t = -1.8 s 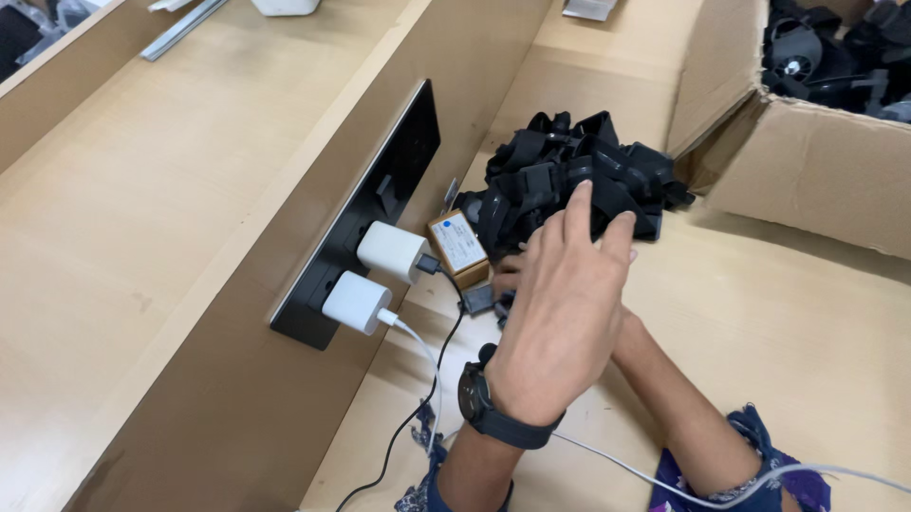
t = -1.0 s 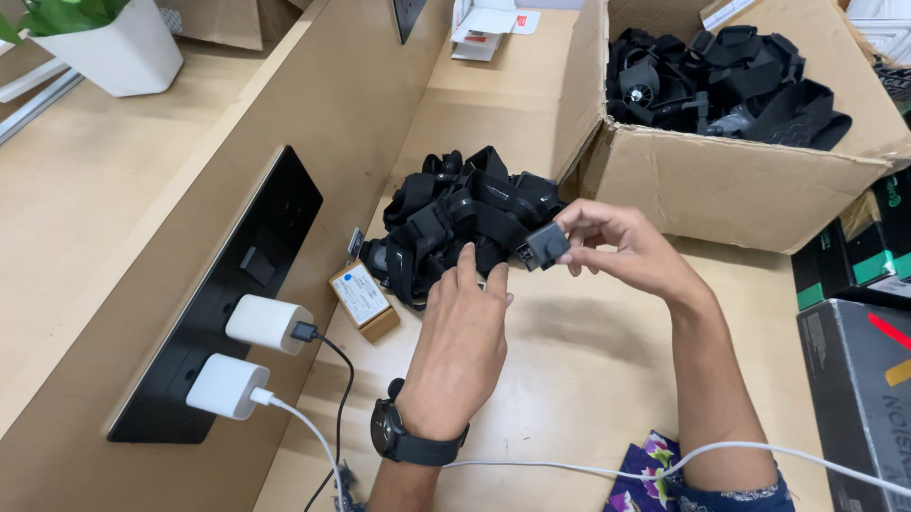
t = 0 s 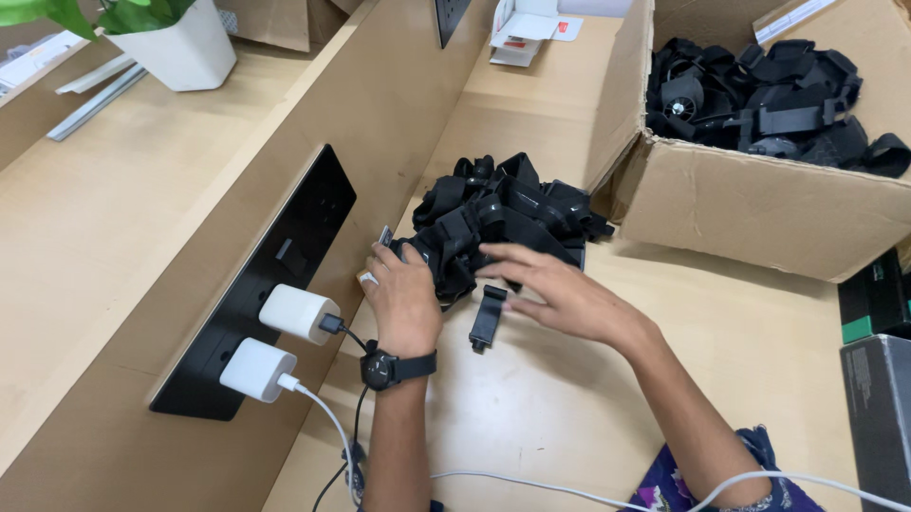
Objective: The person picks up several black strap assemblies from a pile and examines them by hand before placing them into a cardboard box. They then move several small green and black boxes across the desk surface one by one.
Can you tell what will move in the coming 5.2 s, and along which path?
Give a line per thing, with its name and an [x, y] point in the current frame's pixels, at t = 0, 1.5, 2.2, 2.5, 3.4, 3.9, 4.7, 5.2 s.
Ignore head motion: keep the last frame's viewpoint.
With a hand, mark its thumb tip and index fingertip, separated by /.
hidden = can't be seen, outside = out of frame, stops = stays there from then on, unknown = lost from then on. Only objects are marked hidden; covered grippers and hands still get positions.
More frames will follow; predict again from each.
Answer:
small brown box marked 100: hidden [643, 186] [709, 69] [697, 62] stops
black strap assembly: [447, 253] [447, 253] [447, 253] [447, 253] [480, 261] [563, 277] [661, 225] [640, 263]
left hand: [413, 290]/[396, 244] [566, 266]/[534, 174] [415, 251]/[383, 224] [432, 250]/[395, 235] [475, 249]/[471, 246] [562, 243]/[557, 223] [647, 306]/[596, 205] [639, 307]/[616, 250]
right hand: [503, 309]/[479, 276] [655, 243]/[654, 161] [746, 150]/[770, 110] [674, 174]/[688, 122] [562, 262]/[552, 207] [544, 322]/[548, 239] [669, 194]/[664, 185] [668, 198]/[689, 143]

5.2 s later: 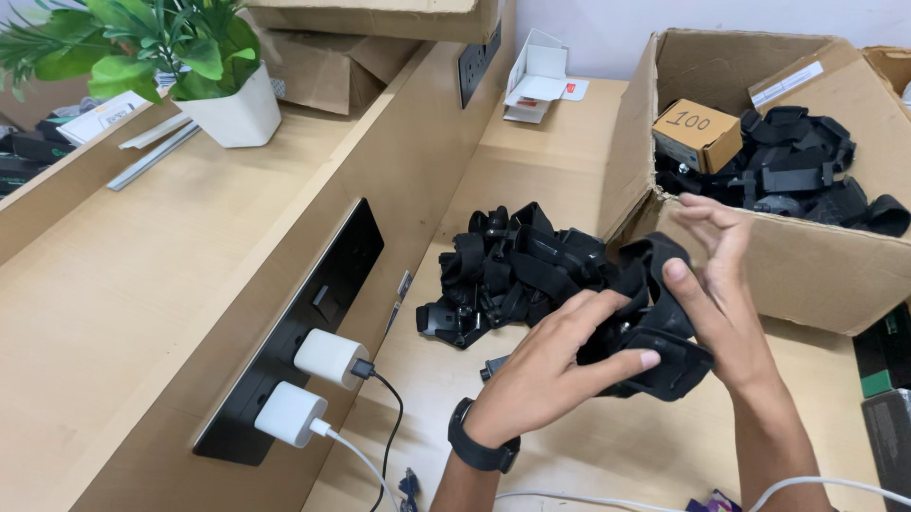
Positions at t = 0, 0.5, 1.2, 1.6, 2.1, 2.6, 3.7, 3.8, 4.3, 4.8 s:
black phone clamp: [494, 370] [494, 370] [494, 370] [494, 370] [523, 388] [705, 288] hidden hidden hidden hidden
black strap assembly: [652, 320] [586, 270] [783, 167] [792, 152] stops
black strap assembly: hidden hidden [487, 282] [487, 282] [487, 282] [503, 310] [621, 285] [632, 290] [605, 308] [567, 286]
left hand: [652, 362]/[628, 305] [581, 276]/[562, 248] [596, 310]/[554, 305] [555, 293]/[524, 284] [495, 315]/[477, 272] [507, 309]/[489, 315] [594, 317]/[569, 256] [617, 333]/[597, 267] [614, 319]/[600, 271] [534, 295]/[523, 229]
right hand: [675, 260]/[691, 209] [571, 292]/[568, 256] [832, 217]/[788, 198] [595, 289]/[582, 265] [543, 397]/[542, 382] [738, 295]/[739, 283] [601, 310]/[598, 286] [617, 291]/[613, 258] [640, 315]/[592, 251] [624, 313]/[587, 242]

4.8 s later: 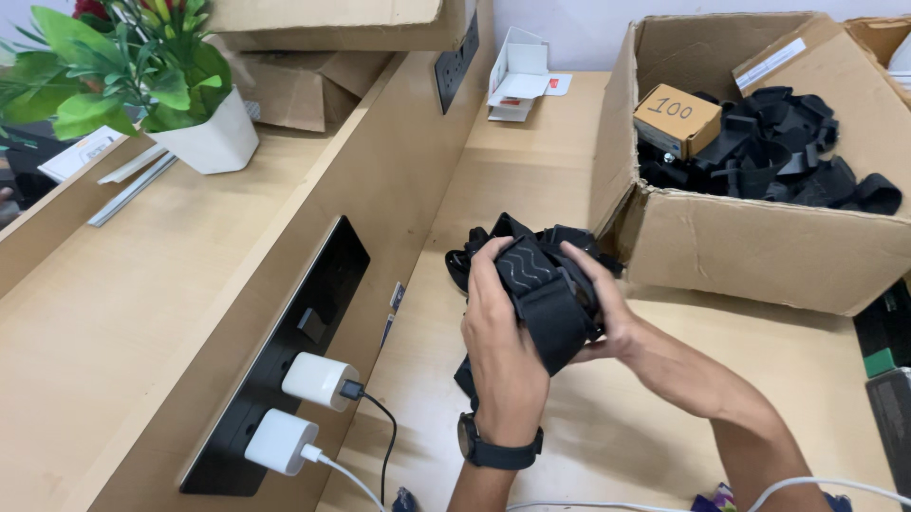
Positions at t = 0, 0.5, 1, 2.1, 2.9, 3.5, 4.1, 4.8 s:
black strap assembly: [548, 299] [602, 299] [759, 210] [802, 152] stops
black strap assembly: [545, 282] [545, 282] [545, 282] [577, 310] [586, 332] [544, 321] [594, 320] [579, 312]
left hand: [521, 306]/[504, 240] [570, 296]/[575, 255] [604, 312]/[571, 258] [557, 312]/[518, 254] [596, 324]/[594, 287] [539, 290]/[526, 235] [599, 305]/[602, 233] [568, 297]/[534, 214]
right hand: [612, 320]/[573, 247] [599, 308]/[578, 278] [786, 217]/[758, 211] [589, 280]/[575, 280] [615, 322]/[596, 275] [603, 347]/[576, 282] [603, 312]/[596, 301] [610, 342]/[611, 316]

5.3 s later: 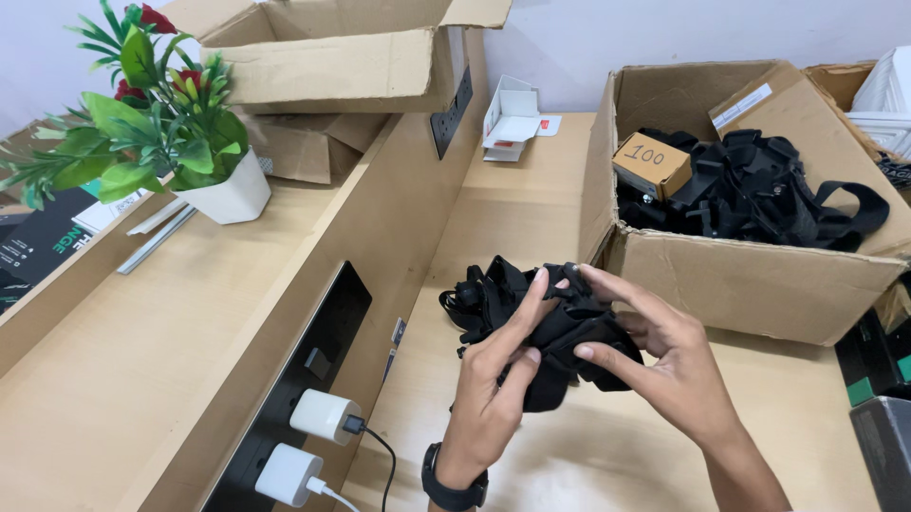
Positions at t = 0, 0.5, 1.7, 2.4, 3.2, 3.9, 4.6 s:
black strap assembly: [569, 338] [604, 326] [580, 327] [706, 246] [686, 135] [686, 200] [686, 200]
black strap assembly: hidden hidden hidden [556, 295] [556, 295] [558, 315] [599, 305]
left hand: [529, 358]/[543, 274] [572, 374]/[566, 277] [558, 326]/[555, 289] [629, 361]/[612, 292] [576, 340]/[560, 289] [529, 339]/[511, 285] [565, 368]/[519, 293]
right hand: [582, 354]/[588, 274] [607, 314]/[616, 273] [573, 377]/[571, 255] [657, 289]/[732, 189] [671, 175]/[728, 117] [559, 406]/[550, 334] [619, 284]/[606, 260]

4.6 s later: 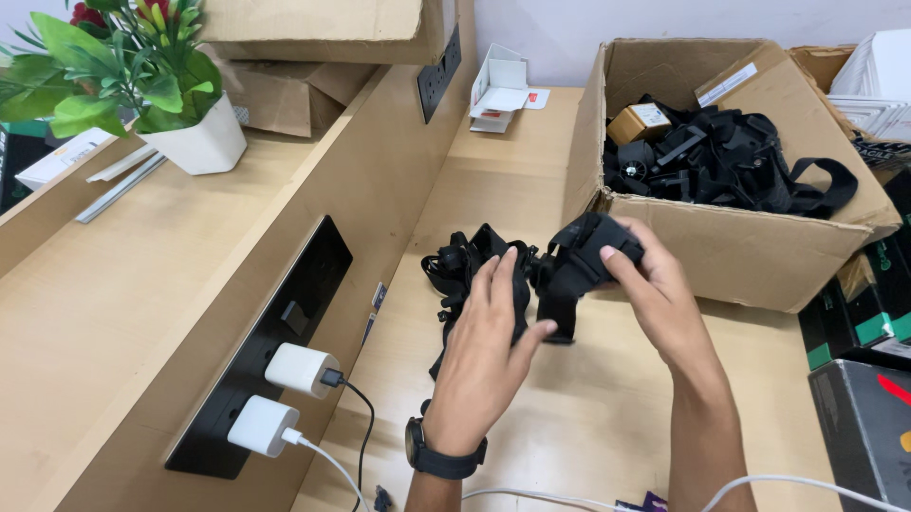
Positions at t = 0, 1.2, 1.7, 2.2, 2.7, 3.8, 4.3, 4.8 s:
black strap assembly: [584, 263] [496, 285] [522, 280] [562, 270] [535, 272] [652, 194] [742, 82] [753, 125]
left hand: [548, 323]/[505, 249] [464, 280]/[471, 261] [494, 288]/[507, 259] [558, 339]/[533, 243] [579, 320]/[517, 243] [586, 320]/[541, 255] [571, 309]/[528, 258] [519, 287]/[481, 244]
right hand: [604, 244]/[592, 222] [548, 318]/[565, 257] [556, 305]/[562, 248] [583, 281]/[597, 238] [583, 276]/[580, 257] [673, 201]/[654, 197] [716, 139]/[772, 111] [554, 221]/[545, 192]

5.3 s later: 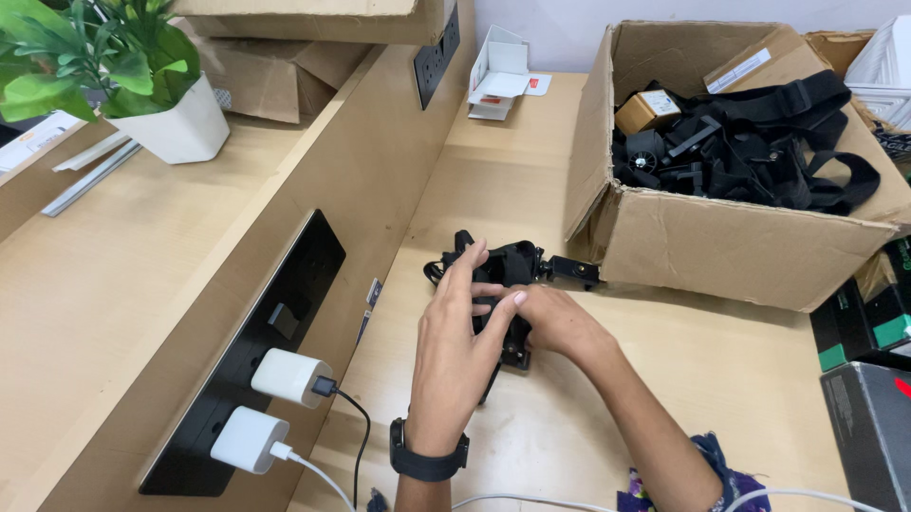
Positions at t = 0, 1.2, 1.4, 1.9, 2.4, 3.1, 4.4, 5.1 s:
black strap assembly with screw mount: [510, 316] [584, 287] [572, 293] [546, 286] [537, 311] [505, 293] [540, 264] [598, 282]
left hand: [518, 293]/[478, 241] [573, 308]/[562, 288] [556, 293]/[550, 290] [521, 270]/[513, 278] [512, 291]/[501, 295] [491, 277]/[491, 265] [532, 281]/[517, 267] [582, 306]/[572, 301]
right hand: [531, 336]/[508, 307] [615, 264]/[613, 236] [619, 260]/[604, 228] [578, 311]/[578, 255] [572, 295]/[558, 270] [533, 290]/[532, 259] [524, 307]/[551, 269] [591, 261]/[622, 250]

